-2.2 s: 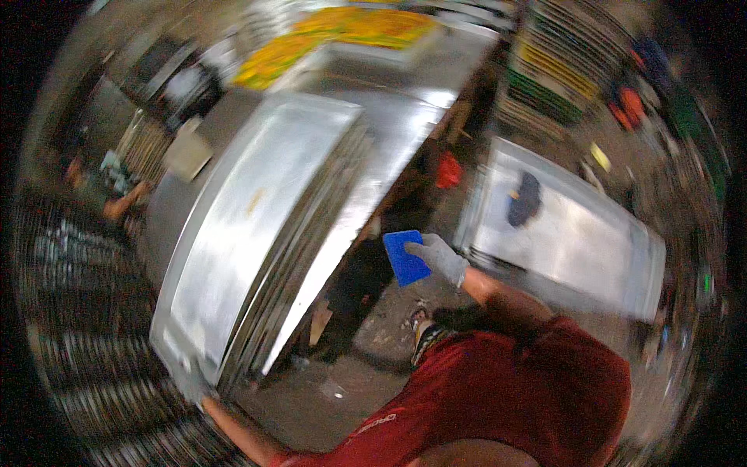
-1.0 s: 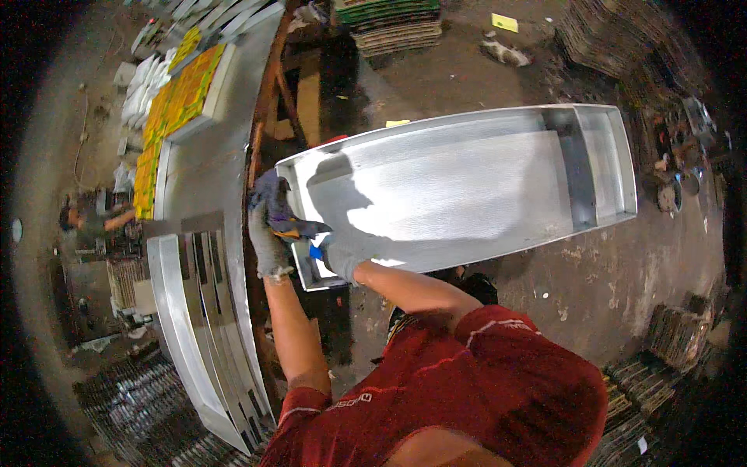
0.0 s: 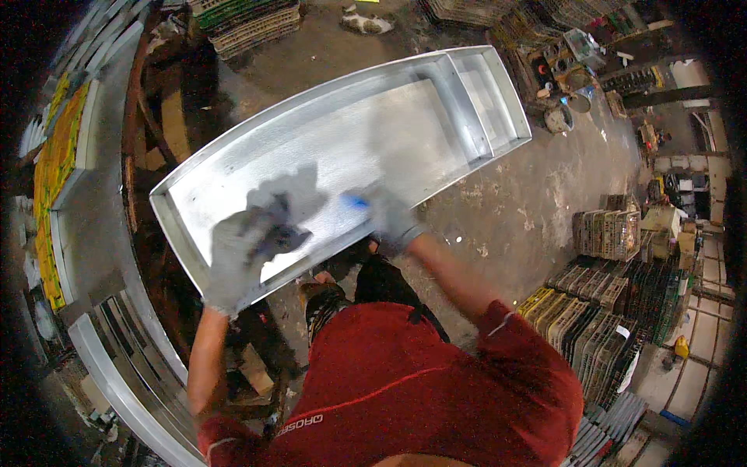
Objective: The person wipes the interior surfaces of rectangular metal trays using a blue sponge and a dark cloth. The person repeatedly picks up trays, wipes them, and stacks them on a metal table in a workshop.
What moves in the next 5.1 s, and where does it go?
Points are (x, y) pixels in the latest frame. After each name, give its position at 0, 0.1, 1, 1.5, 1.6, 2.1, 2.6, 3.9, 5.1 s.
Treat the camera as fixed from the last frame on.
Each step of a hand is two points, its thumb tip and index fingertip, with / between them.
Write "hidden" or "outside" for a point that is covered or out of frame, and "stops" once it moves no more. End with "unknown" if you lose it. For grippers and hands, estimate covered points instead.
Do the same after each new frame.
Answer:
blue flat scraper sponge: (355, 203) (419, 179) (488, 143) (428, 75) (418, 69) (452, 134) (484, 154) (475, 148) (226, 257)
dark gray cloth: (275, 230) (294, 231) (403, 89) (206, 208) (183, 242) (293, 151) (412, 93) (338, 178) (306, 161)
left hand: (262, 250)/(264, 224) (305, 249)/(313, 230) (425, 84)/(418, 82) (190, 202)/(185, 204) (165, 232)/(173, 226) (305, 163)/(279, 135) (439, 101)/(434, 88) (344, 188)/(348, 160) (311, 178)/(303, 160)
right hand: (370, 214)/(355, 200) (430, 177)/(425, 166) (488, 145)/(487, 145) (427, 89)/(431, 92) (404, 86)/(407, 90) (449, 141)/(451, 138) (484, 155)/(482, 155) (475, 160)/(479, 157) (254, 274)/(266, 258)

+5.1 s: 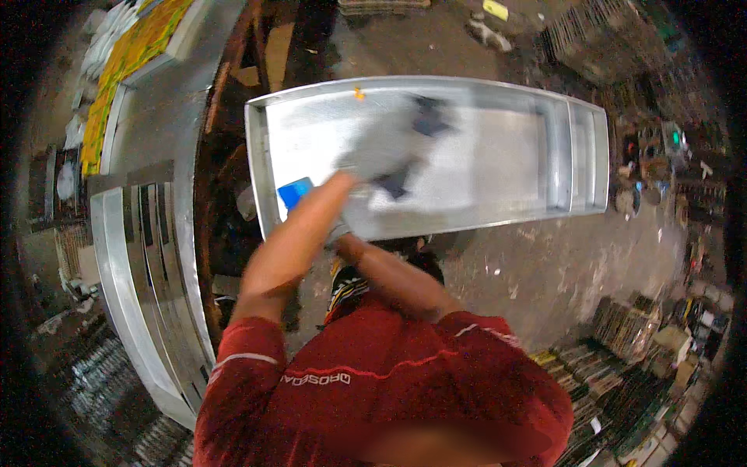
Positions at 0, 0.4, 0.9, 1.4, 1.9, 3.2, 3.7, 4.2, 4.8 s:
blue flat scraper sponge: (296, 194) (444, 108) (289, 183) (423, 110) (161, 106) (245, 170) (260, 206) (335, 204) (160, 347)
dark gray cloth: (411, 140) (453, 174) stops
rectangular metal tray: (414, 158) (414, 158) (420, 145) (314, 123) (320, 111) (351, 177) (360, 162) (205, 184) (154, 377)
left hand: (421, 159)/(417, 138) (270, 144)/(271, 137) (285, 140)/(290, 140) (156, 163)/(155, 141) (137, 161)/(146, 140) (124, 203)/(121, 174) (108, 184)/(98, 147) (157, 333)/(129, 305) (201, 445)/(201, 441)
right hand: (318, 221)/(334, 211) (430, 94)/(429, 101) (286, 185)/(302, 178) (415, 112)/(414, 112) (159, 135)/(166, 113) (225, 141)/(220, 122) (269, 206)/(267, 197) (337, 195)/(328, 184) (149, 348)/(157, 341)

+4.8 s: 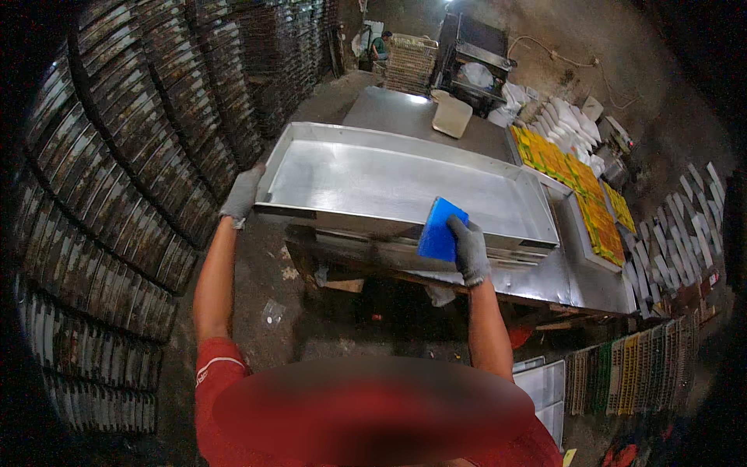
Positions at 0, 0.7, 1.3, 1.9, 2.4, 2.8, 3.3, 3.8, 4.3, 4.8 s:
blue flat scraper sponge: (442, 230) (425, 213) (503, 436) (514, 445) (522, 434) (511, 443) (507, 441) outside outside (492, 418)
dark gray cloth: (595, 466) (595, 466) (595, 466) (595, 466) (595, 466) (595, 466) (595, 466) outside outside (574, 416)
rectangular metal tray: (403, 187) (424, 186) (436, 189) (438, 185) (429, 182) (445, 188) (512, 215) stops
left hand: (265, 170)/(264, 170) (390, 205)/(392, 200) (479, 223)/(471, 215) (513, 247)/(513, 235) (525, 170)/(518, 165) (526, 213)/(519, 205) (542, 235)/(544, 225) (490, 466)/(510, 464) (510, 457)/(522, 451) (529, 362)/(526, 363)
right hand: (453, 219)/(445, 226) (443, 204)/(432, 203) (517, 436)/(512, 431) (525, 447)/(519, 444) (534, 440)/(530, 438) (522, 446)/(520, 446) (511, 447)/(511, 443) outside outside (502, 417)/(491, 416)

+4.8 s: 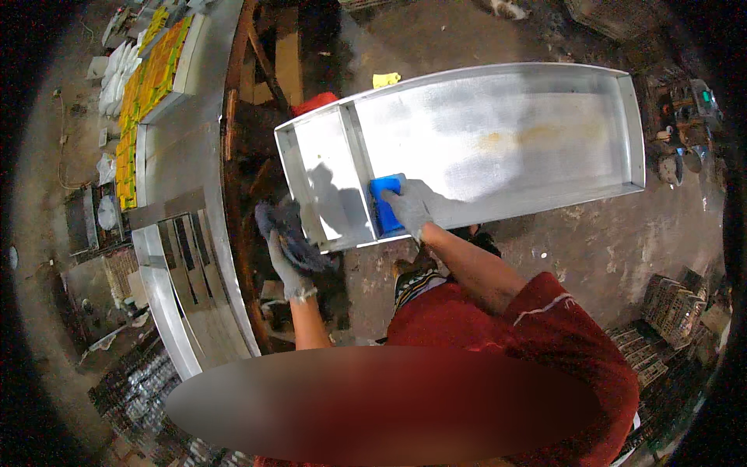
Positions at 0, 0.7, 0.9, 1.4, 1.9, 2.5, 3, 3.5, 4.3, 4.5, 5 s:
blue flat scraper sponge: (388, 203) (369, 151) (388, 125) (526, 142) (627, 172) (636, 180) (624, 173) (627, 161) (599, 105) (562, 103) (622, 161)
dark gray cloth: (292, 237) (305, 221) (311, 227) (389, 139) (504, 97) (588, 163) (521, 175) (581, 85) (484, 123) (482, 123) (581, 96)
left hand: (274, 229)/(284, 215) (291, 214)/(286, 206) (294, 214)/(299, 204) (387, 139)/(366, 119) (524, 103)/(516, 86) (607, 171)/(604, 166) (538, 196)/(551, 192) (594, 90)/(593, 80) (497, 127)/(489, 96) (500, 119)/(490, 91) (601, 93)/(595, 81)
right hand: (383, 193)/(388, 197) (380, 135)/(388, 134) (392, 113)/(387, 116) (528, 157)/(539, 150) (623, 169)/(623, 170) (641, 183)/(633, 178) (623, 172)/(623, 171) (624, 161)/(632, 159) (577, 80)/(575, 80) (547, 88)/(547, 89) (619, 163)/(623, 161)

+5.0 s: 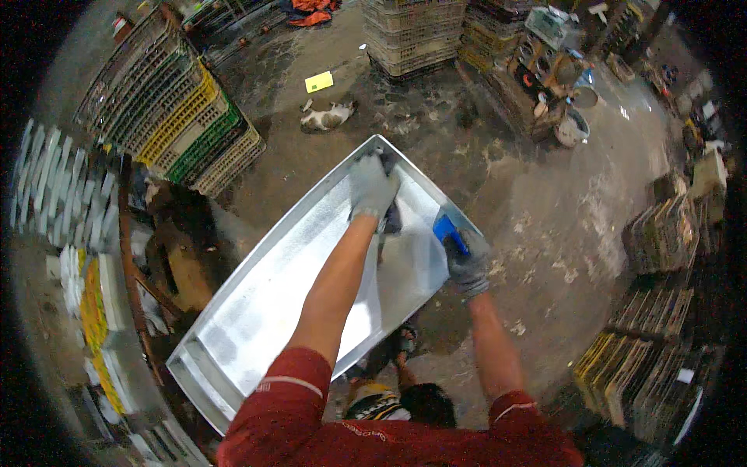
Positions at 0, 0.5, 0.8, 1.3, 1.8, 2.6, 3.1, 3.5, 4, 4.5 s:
blue flat scraper sponge: (451, 235) (482, 225) (461, 238) (453, 231) (385, 297) (307, 270) (250, 386) (265, 420) (400, 348) (214, 352)
dark gray cloth: (379, 193) (426, 267) (291, 390) (374, 245) (248, 401) (217, 397) (234, 405) stops
rectangular metal tray with yellow stain: (327, 269) (327, 269) (327, 269) (327, 269) (327, 269) (327, 269) (340, 283) (333, 272) (312, 282) (312, 235)
left hand: (389, 176)/(376, 169) (443, 261)/(444, 253) (313, 392)/(319, 378) (373, 238)/(377, 213) (235, 384)/(224, 373) (237, 388)/(245, 387) (230, 362)/(230, 354) (228, 365)/(215, 348) (184, 389)/(162, 379) (156, 396)/(129, 383)
right hand: (447, 240)/(452, 234) (475, 226)/(476, 223) (457, 241)/(462, 242) (448, 232)/(455, 225) (375, 290)/(380, 279) (303, 260)/(308, 260) (253, 385)/(258, 377) (260, 427)/(260, 412) (388, 343)/(395, 325) (193, 326)/(187, 306)

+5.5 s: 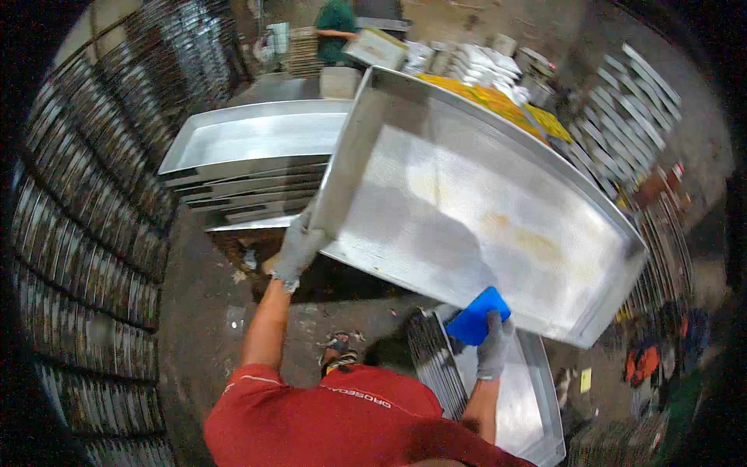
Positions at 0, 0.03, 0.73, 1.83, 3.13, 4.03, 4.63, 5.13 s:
blue flat scraper sponge: (479, 316) (472, 297) (317, 147) (309, 136) (323, 133) (316, 120) (336, 128) (507, 434)
rectangular metal tray with yellow stain: (473, 208) (456, 188) (290, 107) (300, 106) (299, 125) (325, 122) (333, 130) (394, 136)
left hand: (335, 231)/(338, 202) (309, 218)/(308, 188) (200, 161)/(200, 163) (204, 162)/(197, 154) (210, 100)/(200, 90) (196, 176)/(187, 176) (190, 172)/(183, 175) (390, 281)/(398, 269)
right hand: (495, 314)/(490, 312) (487, 294)/(481, 294) (321, 135)/(322, 145) (314, 122)/(311, 128) (321, 127)/(330, 136) (313, 125)/(319, 130) (341, 126)/(339, 133) (511, 432)/(511, 436)

